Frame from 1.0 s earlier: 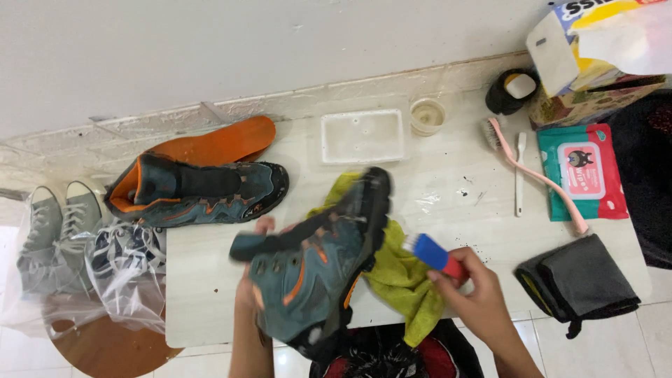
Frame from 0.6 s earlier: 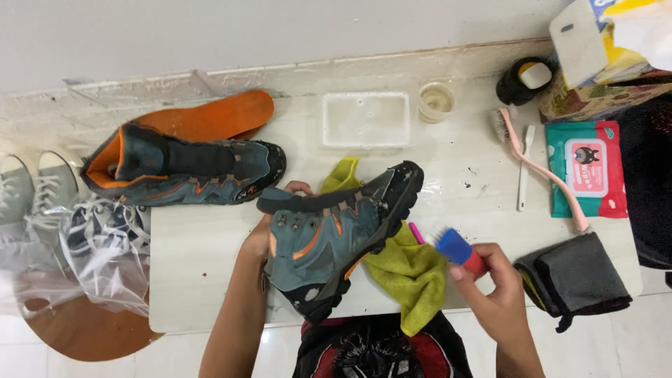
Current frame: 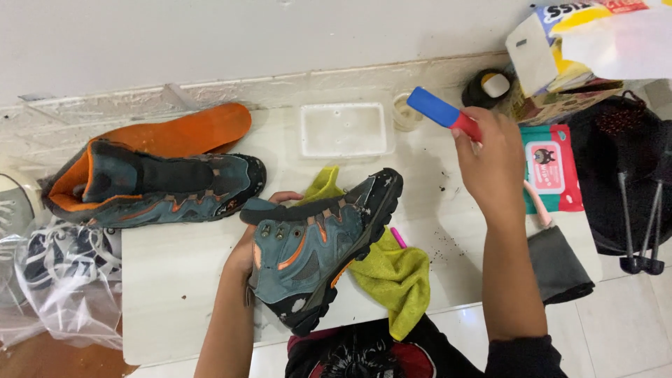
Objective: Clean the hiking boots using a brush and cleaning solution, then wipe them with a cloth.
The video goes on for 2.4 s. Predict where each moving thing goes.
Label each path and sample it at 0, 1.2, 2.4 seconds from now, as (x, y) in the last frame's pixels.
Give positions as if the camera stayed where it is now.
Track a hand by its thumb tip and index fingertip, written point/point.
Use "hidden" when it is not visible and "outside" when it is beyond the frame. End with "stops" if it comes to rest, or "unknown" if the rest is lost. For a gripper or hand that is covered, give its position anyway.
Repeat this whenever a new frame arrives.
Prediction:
blue and red scrub brush: (446, 114) (421, 187) (424, 209)
left hand: (286, 205)/(304, 195) (296, 224)/(307, 210) (297, 237)/(299, 217)
right hand: (456, 130)/(465, 111) (428, 154)/(445, 176) (428, 199)/(432, 210)

